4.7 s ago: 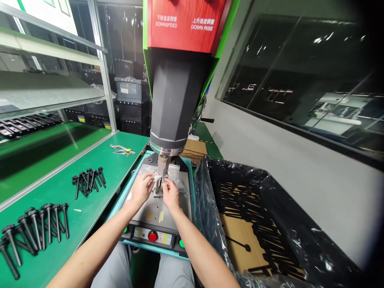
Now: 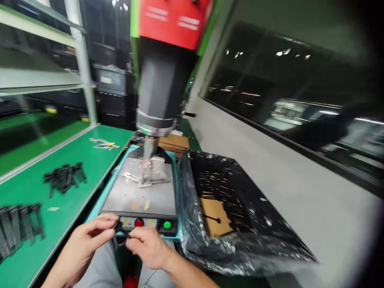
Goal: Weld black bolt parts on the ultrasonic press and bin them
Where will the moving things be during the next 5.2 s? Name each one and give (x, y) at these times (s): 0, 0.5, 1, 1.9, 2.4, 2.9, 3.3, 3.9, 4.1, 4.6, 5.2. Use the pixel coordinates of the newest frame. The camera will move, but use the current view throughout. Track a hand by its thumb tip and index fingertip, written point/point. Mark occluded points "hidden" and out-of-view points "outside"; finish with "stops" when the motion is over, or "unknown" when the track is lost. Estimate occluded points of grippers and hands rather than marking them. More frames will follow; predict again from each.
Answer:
black plastic bolt: (124, 238) (133, 229) (140, 221) (138, 218) (153, 195) (149, 170) (148, 170) (148, 170) (149, 167) (148, 172) (148, 172)
small black plastic cap: (118, 226) (128, 220) (137, 213) (138, 205) (155, 184) (151, 165) (149, 162) stops
clear plastic film sheet: (147, 172) (147, 172) (147, 172) (147, 172) (147, 172) (145, 167) (145, 165) (145, 165) (150, 165) (154, 167) (153, 170)

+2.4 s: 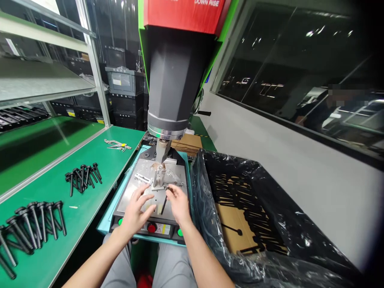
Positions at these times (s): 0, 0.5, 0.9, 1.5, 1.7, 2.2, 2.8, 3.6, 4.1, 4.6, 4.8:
black plastic bolt: (164, 202) (160, 173) (159, 174) (159, 173) (160, 170) (159, 176) stops
small black plastic cap: (167, 189) (162, 169) (160, 166) (160, 166) (160, 166) (161, 166) (161, 166) (161, 166) (161, 166) hidden hidden
clear plastic film sheet: (158, 174) (156, 170) (156, 168) (156, 168) (161, 168) (165, 170) (164, 173) (168, 171) stops
left hand: (154, 205)/(154, 196) (152, 183)/(158, 172) (152, 177)/(158, 166) (153, 178)/(159, 169) (159, 181)/(166, 175) (152, 191)/(152, 191) (159, 182)/(155, 184) (125, 212)/(120, 205) (121, 220)/(115, 208) stops
right hand: (166, 192)/(166, 186) (160, 173)/(160, 166) (160, 167)/(159, 166) (161, 167)/(162, 165) (173, 158)/(168, 163) (182, 158)/(182, 156) (182, 161)/(181, 161) (187, 220)/(192, 212) (186, 230)/(192, 217) stops

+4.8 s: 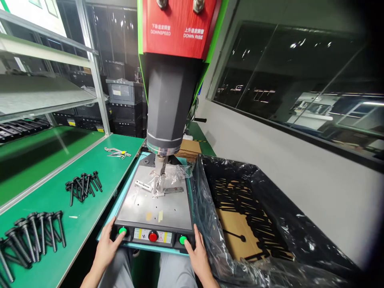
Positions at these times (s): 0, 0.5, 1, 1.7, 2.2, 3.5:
black plastic bolt: (158, 182) (158, 182) (158, 182) (161, 176) (162, 210) (89, 203)
small black plastic cap: hidden hidden hidden (161, 171) (162, 207) (89, 193)
left hand: (123, 230)/(116, 217) (144, 213)/(144, 208) (160, 197)/(157, 186) (156, 190)/(153, 182) (152, 216)/(153, 208) (92, 209)/(94, 211)
right hand: (188, 238)/(194, 225) (180, 213)/(178, 210) (164, 186)/(162, 183) (159, 173)/(159, 170) (158, 212)/(162, 207) (124, 221)/(126, 206)

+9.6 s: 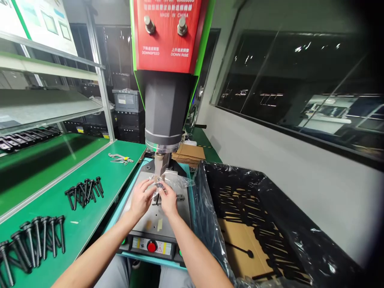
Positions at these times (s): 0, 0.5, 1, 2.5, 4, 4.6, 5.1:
black plastic bolt: (158, 193) (159, 187) (158, 188) (161, 189) (160, 186) (160, 187) (153, 216)
small black plastic cap: (159, 185) (160, 178) (159, 179) hidden (162, 180) (162, 182) (151, 214)
clear plastic film sheet: (170, 181) (170, 181) (168, 182) (167, 185) (167, 183) (165, 183) (160, 189)
left hand: (152, 191)/(158, 187) (152, 187)/(157, 182) (153, 187)/(157, 184) (121, 238)/(116, 227) (152, 188)/(150, 189) (151, 185)/(147, 184) (145, 223)/(144, 216)
right hand: (159, 188)/(159, 181) (160, 178)/(159, 175) (161, 179)/(161, 176) (187, 253)/(196, 240) (160, 184)/(161, 175) (158, 186)/(160, 181) (147, 221)/(151, 214)

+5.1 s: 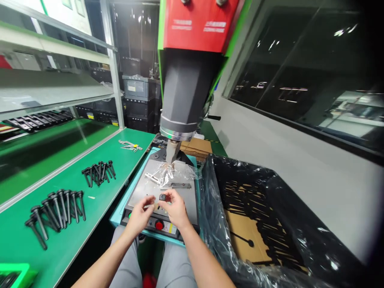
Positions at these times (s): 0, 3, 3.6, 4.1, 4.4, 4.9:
black plastic bolt: hidden hidden (135, 233) (139, 234) (141, 233) (151, 224)
small black plastic cap: hidden (87, 231) (128, 223) (135, 223) (137, 222) (148, 214)
left hand: (156, 204)/(155, 198) (90, 234)/(94, 222) (127, 219)/(129, 213) (132, 219)/(135, 215) (136, 220)/(137, 216) (149, 216)/(149, 211)

